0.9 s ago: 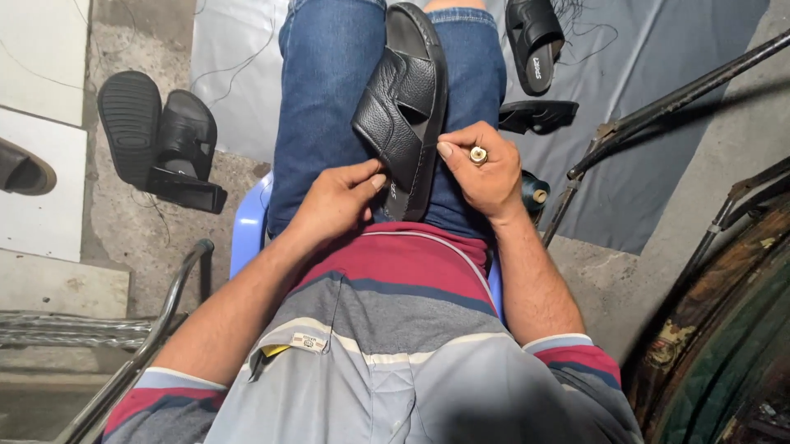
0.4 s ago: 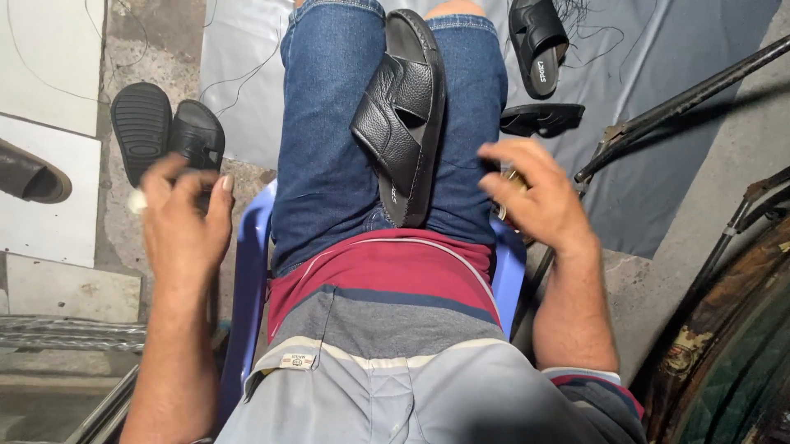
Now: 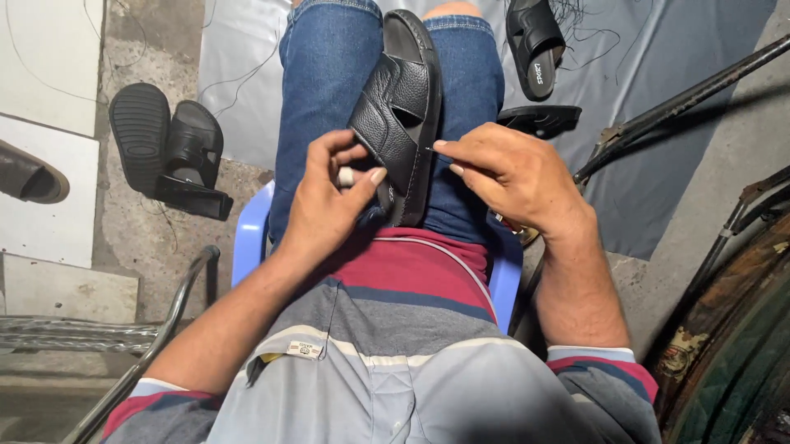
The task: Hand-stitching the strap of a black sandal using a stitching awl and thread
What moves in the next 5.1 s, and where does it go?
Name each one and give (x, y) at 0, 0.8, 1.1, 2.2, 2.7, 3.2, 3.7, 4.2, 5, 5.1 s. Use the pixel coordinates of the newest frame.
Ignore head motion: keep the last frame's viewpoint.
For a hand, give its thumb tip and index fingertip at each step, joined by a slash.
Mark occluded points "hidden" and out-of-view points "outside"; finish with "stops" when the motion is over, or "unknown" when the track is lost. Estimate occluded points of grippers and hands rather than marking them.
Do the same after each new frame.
brass-tipped stitching awl: hidden hidden hidden hidden hidden hidden hidden hidden (457, 170) (476, 163)
left hand: (379, 176)/(347, 138) (406, 162)/(403, 161) (405, 163)/(402, 162) (409, 169)/(407, 164) (351, 201)/(359, 196) (376, 177)/(366, 160) (398, 174)/(378, 162) (419, 176)/(404, 137) (415, 186)/(418, 183) (411, 186)/(414, 182)
right hand: (453, 163)/(439, 148) (455, 156)/(431, 147) (453, 163)/(428, 150) (441, 153)/(425, 148) (434, 151)/(430, 146) (434, 153)/(432, 150) (438, 159)/(431, 149) (508, 158)/(467, 126) (441, 172)/(439, 166) (443, 177)/(439, 170)

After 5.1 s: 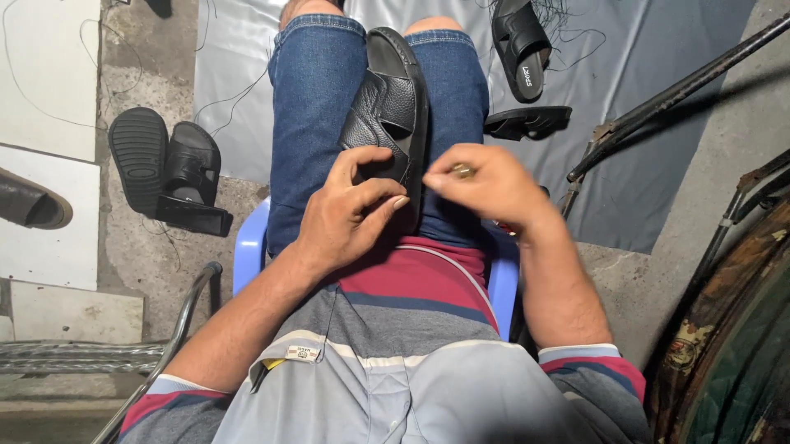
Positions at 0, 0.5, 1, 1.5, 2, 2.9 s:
black leather cross-strap sandal: (388, 125) (389, 132) (389, 132) (387, 131) (386, 139) (436, 112)
brass-tipped stitching awl: (462, 170) (523, 156) (457, 159) (456, 162) (454, 172) hidden
dark stitching thread: (421, 169) (448, 181) (424, 160) hidden hidden hidden
left hand: (398, 196)/(400, 192) (360, 201)/(358, 176) (264, 300)/(283, 318) (382, 196)/(379, 182) (367, 208)/(370, 180) (397, 200)/(391, 120)
right hand: (430, 185)/(426, 178) (490, 133)/(499, 110) (435, 152)/(431, 149) (435, 152)/(430, 149) (427, 164)/(434, 147) (466, 188)/(461, 150)

